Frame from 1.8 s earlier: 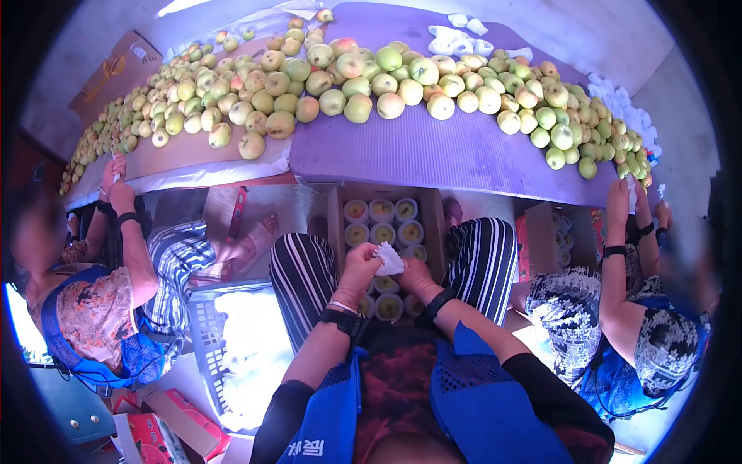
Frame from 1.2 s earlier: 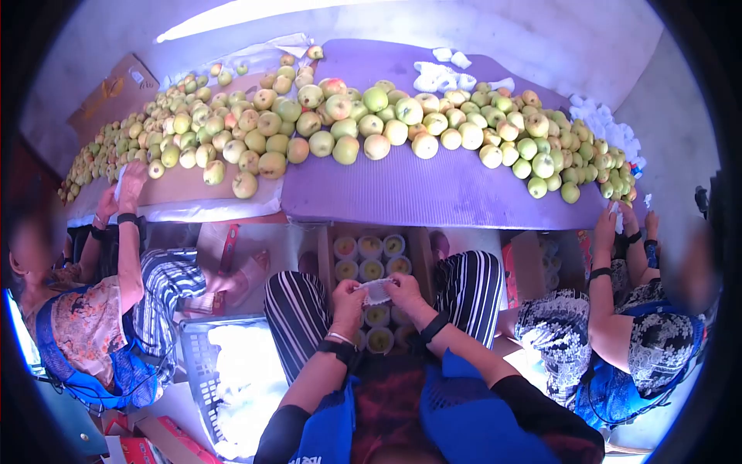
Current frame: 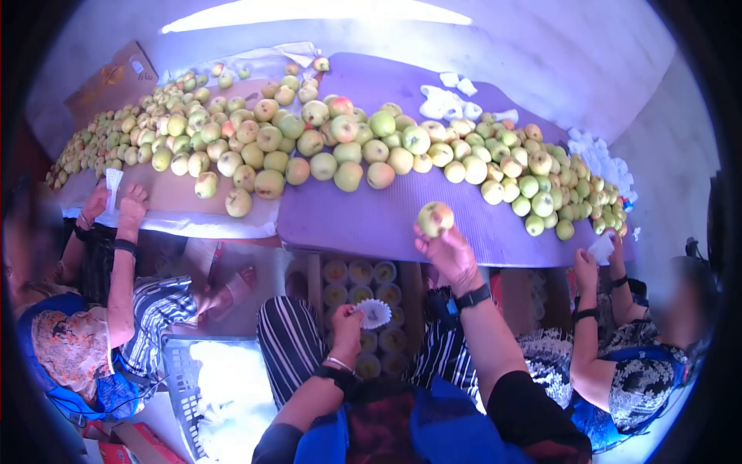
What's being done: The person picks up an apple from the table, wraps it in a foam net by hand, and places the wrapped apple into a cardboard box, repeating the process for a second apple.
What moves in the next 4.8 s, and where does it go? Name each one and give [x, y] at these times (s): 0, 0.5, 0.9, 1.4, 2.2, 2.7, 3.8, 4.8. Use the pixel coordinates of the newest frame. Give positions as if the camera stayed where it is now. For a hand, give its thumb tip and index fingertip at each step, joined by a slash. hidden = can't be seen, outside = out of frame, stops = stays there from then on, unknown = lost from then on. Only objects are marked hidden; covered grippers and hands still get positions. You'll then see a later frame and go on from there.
yellow apple with a red blush: [436, 218] [411, 305] [383, 326] [384, 323] [369, 317] [370, 321] [371, 322] [380, 321]
left hand: [361, 311]/[358, 307] [359, 317]/[355, 314] [362, 317]/[357, 316] [368, 318]/[365, 315] [367, 318]/[361, 303] [371, 319]/[362, 306] [364, 316]/[364, 305] [379, 323]/[374, 308]
right hand: [443, 232]/[433, 212] [422, 323]/[406, 295] [390, 331]/[377, 321] [378, 337]/[384, 314] [393, 317]/[391, 301] [389, 326]/[391, 307] [402, 309]/[401, 306] [395, 309]/[397, 299]

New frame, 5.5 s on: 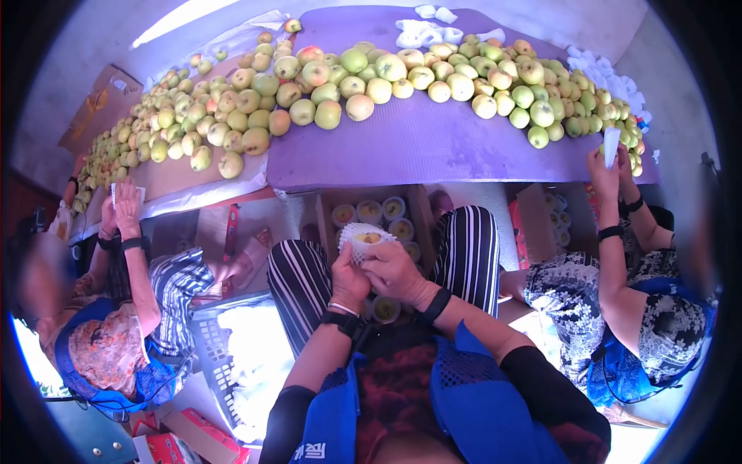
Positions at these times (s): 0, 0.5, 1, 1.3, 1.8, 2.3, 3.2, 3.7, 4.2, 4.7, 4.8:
white foam net: [363, 242] [377, 251] [383, 250] [379, 247] [370, 253] [377, 260] [407, 300] [406, 302] [411, 303] hidden hidden
yellow apple with a red blush: [366, 245] [378, 252] [383, 248] [377, 244] [370, 249] [380, 257] [409, 300] [408, 302] [413, 302] hidden hidden
left hand: [349, 243]/[365, 231] [364, 250]/[371, 234] [368, 252]/[369, 233] [353, 241]/[371, 230] [345, 242]/[372, 233] [364, 247]/[381, 243] [340, 245]/[353, 249] [338, 242]/[348, 245] unknown
right hand: [370, 271]/[369, 265] [393, 246]/[392, 231] [399, 233]/[395, 238] [403, 233]/[396, 231] [391, 250]/[393, 239] [381, 276]/[375, 234] [406, 305]/[408, 285] [408, 303]/[408, 288] [414, 300]/[415, 298] [389, 271]/[386, 258] [383, 272]/[377, 262]

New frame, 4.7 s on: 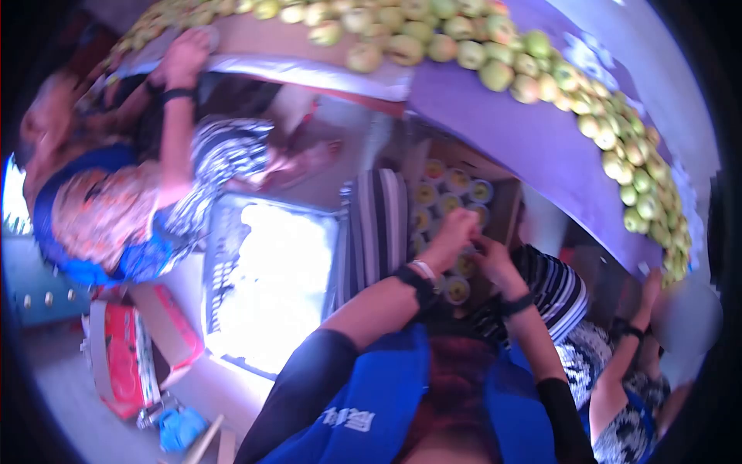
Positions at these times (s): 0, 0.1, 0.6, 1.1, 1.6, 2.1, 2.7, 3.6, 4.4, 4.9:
white foam net: hidden hidden hidden hidden [208, 341] [225, 284] [472, 233] [477, 242] [478, 243] [471, 239]
left hand: [475, 214]/[477, 220] [486, 217]/[489, 223] [230, 252]/[236, 251] [222, 352]/[220, 355] [215, 339]/[215, 337] [216, 286]/[198, 273] [468, 229]/[464, 221] [475, 236]/[477, 234] [472, 231]/[473, 235] [458, 228]/[451, 223]
right hand: [470, 255]/[471, 240] [476, 258]/[472, 244] [468, 246]/[465, 247] [460, 244]/[457, 245] [460, 245]/[456, 244] [462, 241]/[459, 237] [488, 251]/[485, 241] [476, 253]/[482, 243] [483, 249]/[488, 242] [489, 244]/[494, 241]

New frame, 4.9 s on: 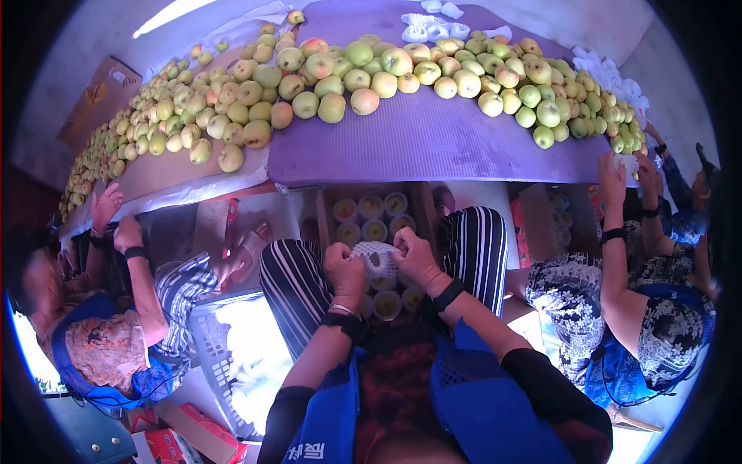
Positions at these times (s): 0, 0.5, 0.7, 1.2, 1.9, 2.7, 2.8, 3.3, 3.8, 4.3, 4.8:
white foam net: [376, 258] [399, 249] [388, 244] [371, 257] [372, 255] [373, 264] [373, 264] [373, 267] [378, 252] stops
left hand: [361, 254]/[350, 254] [390, 258]/[390, 261] [370, 245]/[400, 257] [362, 251]/[358, 244] [365, 253]/[353, 250] [371, 250]/[368, 245] [365, 247]/[366, 245] [367, 241]/[367, 245] [375, 242]/[380, 255] [377, 246]/[381, 260] [368, 246]/[369, 237]
right hand: [395, 252]/[399, 247] [410, 235]/[405, 228] [403, 238]/[397, 231] [405, 239]/[405, 228] [397, 246]/[404, 221] [374, 289]/[375, 281] [371, 290]/[370, 282] [362, 286]/[368, 276] [363, 282]/[367, 272] [367, 283]/[370, 273] [374, 264]/[379, 261]

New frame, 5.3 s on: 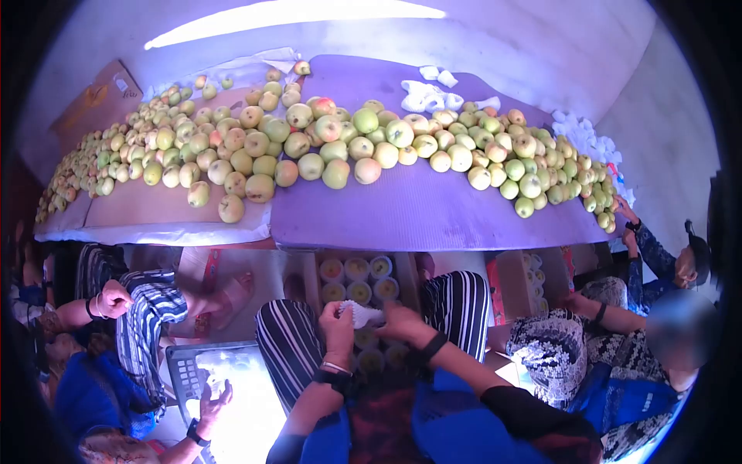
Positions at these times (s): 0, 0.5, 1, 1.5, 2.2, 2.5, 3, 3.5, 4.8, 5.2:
yellow-green apple: [336, 174] [336, 174] [327, 197] [359, 219] [385, 310] [370, 320] [372, 315] [371, 321] [368, 310] [362, 310]
left hand: [350, 307]/[348, 305] [353, 300]/[354, 299] [353, 300]/[353, 298] [349, 302]/[350, 301] [347, 311]/[342, 312] [357, 311]/[352, 309] [359, 311]/[359, 310] [361, 311]/[360, 309] stops
right hand: [375, 327]/[386, 310] [337, 191]/[338, 168] [320, 205]/[320, 174] [354, 235]/[356, 207] [402, 307]/[380, 303] [387, 316]/[368, 316] [378, 319]/[372, 308] [373, 335]/[374, 308] [389, 303]/[388, 300] [387, 310]/[378, 304]

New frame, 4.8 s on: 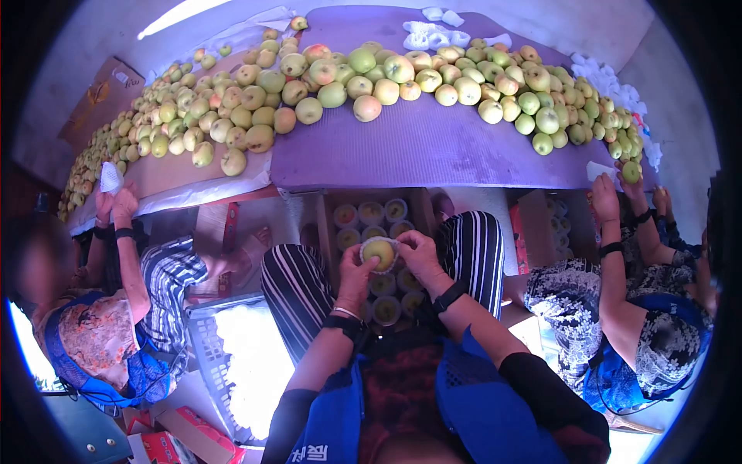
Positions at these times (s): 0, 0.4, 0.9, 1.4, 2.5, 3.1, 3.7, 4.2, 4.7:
white foam net: [378, 254] [372, 254] [379, 250] [384, 252] [366, 246] [368, 255] [386, 260] [364, 256] [381, 281]
yellow-green apple: [378, 254] [371, 254] [371, 254] [374, 257] [365, 247] [369, 253] [388, 258] [363, 253] [381, 280]
left hand: [377, 257]/[368, 245] [372, 255]/[361, 241] [372, 255]/[360, 242] [370, 254]/[365, 246] [348, 245]/[364, 236] [346, 248]/[365, 237] [364, 248]/[377, 241] [340, 248]/[361, 236] [362, 248]/[384, 260]
right hand: [397, 245]/[397, 242] [394, 251]/[384, 245] [409, 233]/[414, 227] [397, 242]/[396, 239] [373, 280]/[373, 272] [386, 259]/[387, 238] [404, 237]/[400, 237] [387, 264]/[385, 259] [391, 286]/[377, 265]

